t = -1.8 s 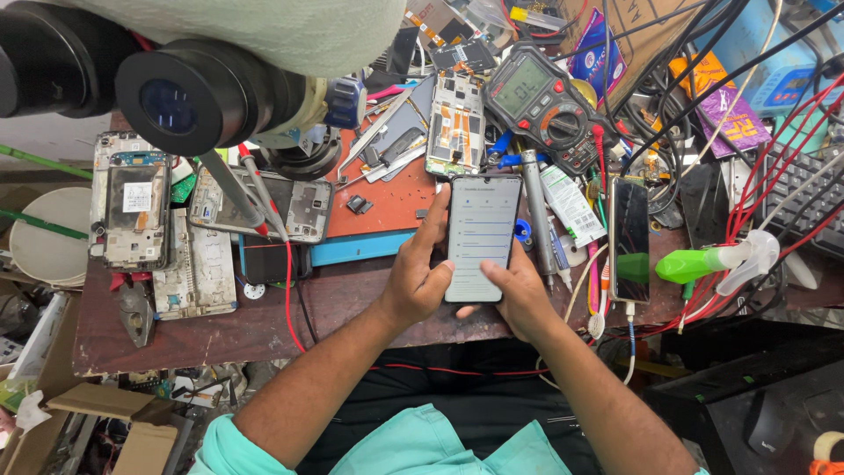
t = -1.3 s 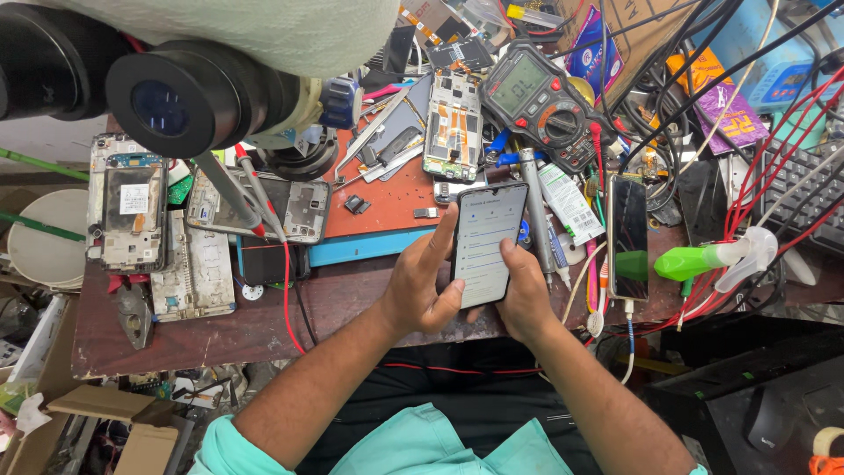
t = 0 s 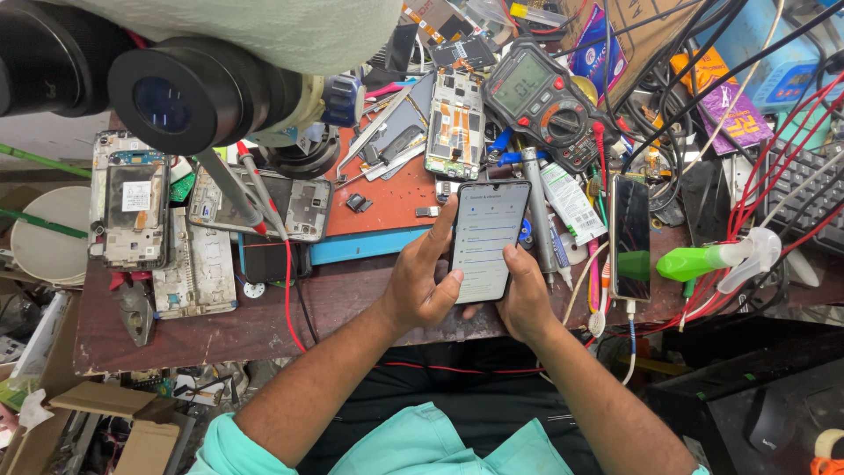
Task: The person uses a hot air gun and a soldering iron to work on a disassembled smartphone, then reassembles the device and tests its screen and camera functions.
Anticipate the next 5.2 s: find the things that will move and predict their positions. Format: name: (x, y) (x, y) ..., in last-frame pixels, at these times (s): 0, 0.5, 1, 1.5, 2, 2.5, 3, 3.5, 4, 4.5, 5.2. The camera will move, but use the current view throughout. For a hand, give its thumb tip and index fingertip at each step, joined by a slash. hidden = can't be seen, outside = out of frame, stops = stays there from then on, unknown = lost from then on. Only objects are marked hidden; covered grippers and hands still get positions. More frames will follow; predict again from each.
black smartphone without back cover: (487, 243) (510, 306) (521, 335) (530, 299) (523, 292) (517, 272) (516, 279) (516, 288) stops
left hand: (453, 280)/(448, 196) (486, 354)/(470, 292) (493, 374)/(474, 340) (477, 336)/(480, 280) (478, 310)/(504, 292) (493, 306)/(486, 279) (495, 318)/(470, 280) (494, 338)/(459, 293) (491, 341)/(456, 296) stops
right hand: (514, 247)/(475, 241) (553, 309)/(489, 284) (559, 332)/(494, 300) (569, 308)/(506, 282) (548, 292)/(488, 290) (507, 283)/(488, 280) (529, 287)/(495, 285) (520, 293)/(494, 291) (524, 296)/(493, 293) (519, 298)/(493, 294) (528, 296)/(494, 294)

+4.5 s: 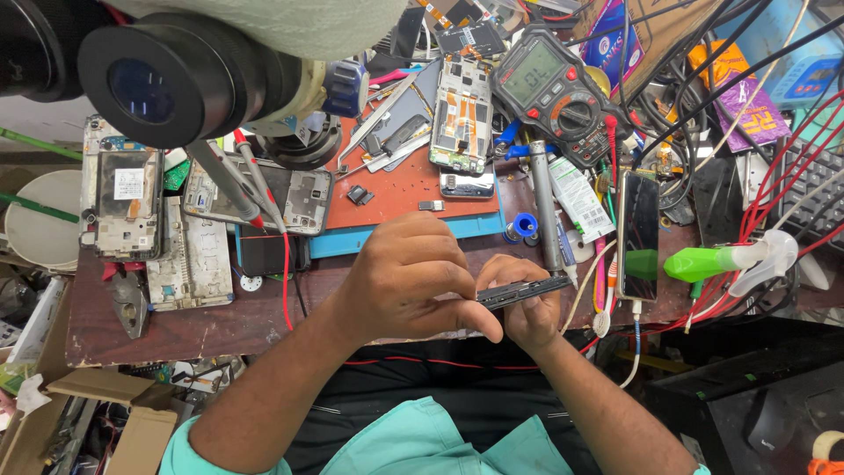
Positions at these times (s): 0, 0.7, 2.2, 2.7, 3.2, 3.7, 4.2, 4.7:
black smartphone without back cover: (521, 292) (523, 294) (523, 296) (525, 294) (526, 294) (522, 275) (497, 207) (496, 237)
left hand: (495, 345)/(459, 297) (496, 349)/(460, 297) (496, 350)/(461, 299) (496, 349)/(461, 298) (497, 348)/(461, 297) (497, 304)/(473, 267) (441, 176)/(486, 174) (436, 225)/(504, 225)
right hand: (526, 297)/(498, 292) (535, 295)/(499, 292) (539, 297)/(499, 295) (529, 300)/(499, 293) (540, 295)/(500, 292) (541, 278)/(503, 267) (531, 210)/(494, 193) (518, 241)/(488, 223)

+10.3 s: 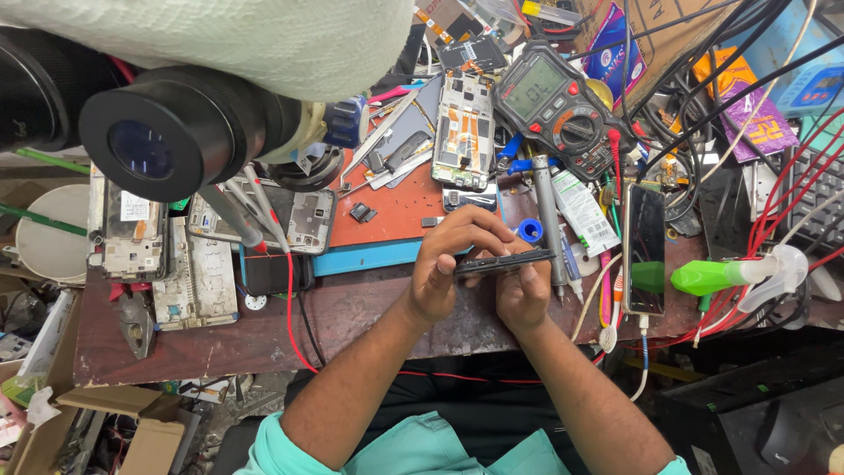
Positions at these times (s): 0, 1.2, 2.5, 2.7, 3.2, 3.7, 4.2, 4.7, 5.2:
black smartphone without back cover: (502, 263) (473, 221) (492, 235) (491, 236) stops
left hand: (439, 263)/(502, 257) (420, 192)/(462, 198) (447, 217)/(486, 215) (446, 214)/(486, 215) (444, 215)/(487, 208) (431, 200)/(472, 190) (433, 209)/(476, 205) stops
right hand: (530, 270)/(484, 260) (497, 285)/(482, 210) (519, 243)/(480, 227) (522, 241)/(481, 226) (523, 244)/(480, 224) (493, 283)/(476, 219) (499, 281)/(476, 222) (501, 272)/(475, 221) (499, 280)/(474, 221)

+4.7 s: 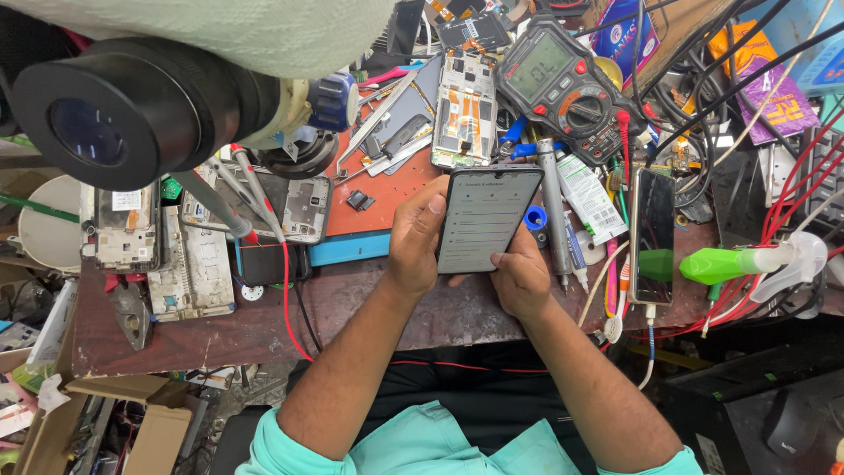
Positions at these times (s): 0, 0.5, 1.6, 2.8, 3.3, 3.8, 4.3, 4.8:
black smartphone without back cover: (485, 220) (486, 222) (464, 199) (467, 201) (468, 202) (470, 202) (475, 207) (474, 208)
left hand: (432, 196)/(477, 193) (434, 199)/(476, 194) (411, 173)/(445, 157) (416, 174)/(433, 166) (415, 175)/(433, 169) (418, 174)/(435, 170) (424, 182)/(441, 178) (421, 184)/(441, 180)
right hand: (502, 260)/(476, 208) (500, 269)/(475, 208) (462, 270)/(485, 187) (460, 263)/(483, 186) (469, 265)/(482, 188) (477, 260)/(481, 187) (485, 238)/(481, 196) (480, 238)/(479, 198)

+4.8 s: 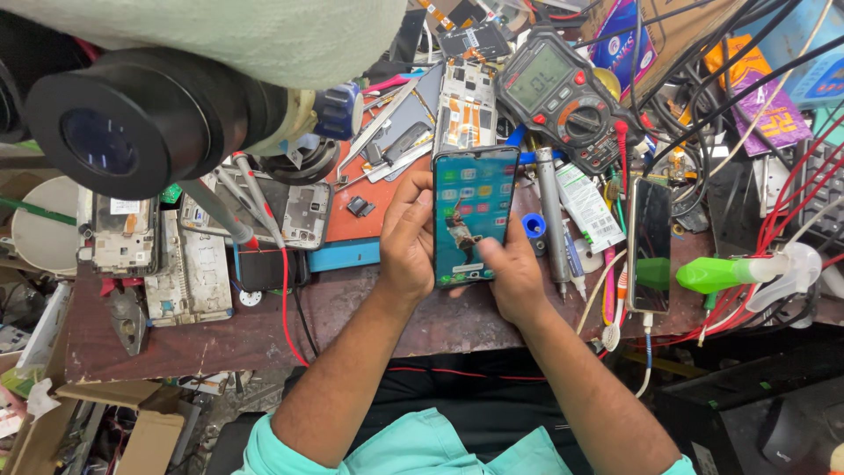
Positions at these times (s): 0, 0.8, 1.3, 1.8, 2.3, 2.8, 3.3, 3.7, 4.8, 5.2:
black smartphone without back cover: (473, 216) (472, 220) (474, 221) (473, 214) (475, 215) (504, 199) (445, 203) (475, 232) (490, 289) (440, 301)
left hand: (421, 192)/(440, 188) (421, 194)/(440, 190) (425, 197)/(442, 192) (424, 184)/(440, 186) (427, 187)/(443, 190) (463, 220)/(465, 158) (406, 189)/(478, 177) (465, 229)/(504, 214) (452, 298)/(478, 280) (400, 309)/(415, 285)
right hand: (478, 246)/(478, 206) (470, 261)/(481, 203) (475, 261)/(485, 203) (482, 271)/(485, 196) (486, 253)/(485, 196) (517, 225)/(512, 182) (527, 252)/(525, 206) (567, 289)/(577, 277) (529, 315)/(515, 267) (524, 308)/(513, 265)

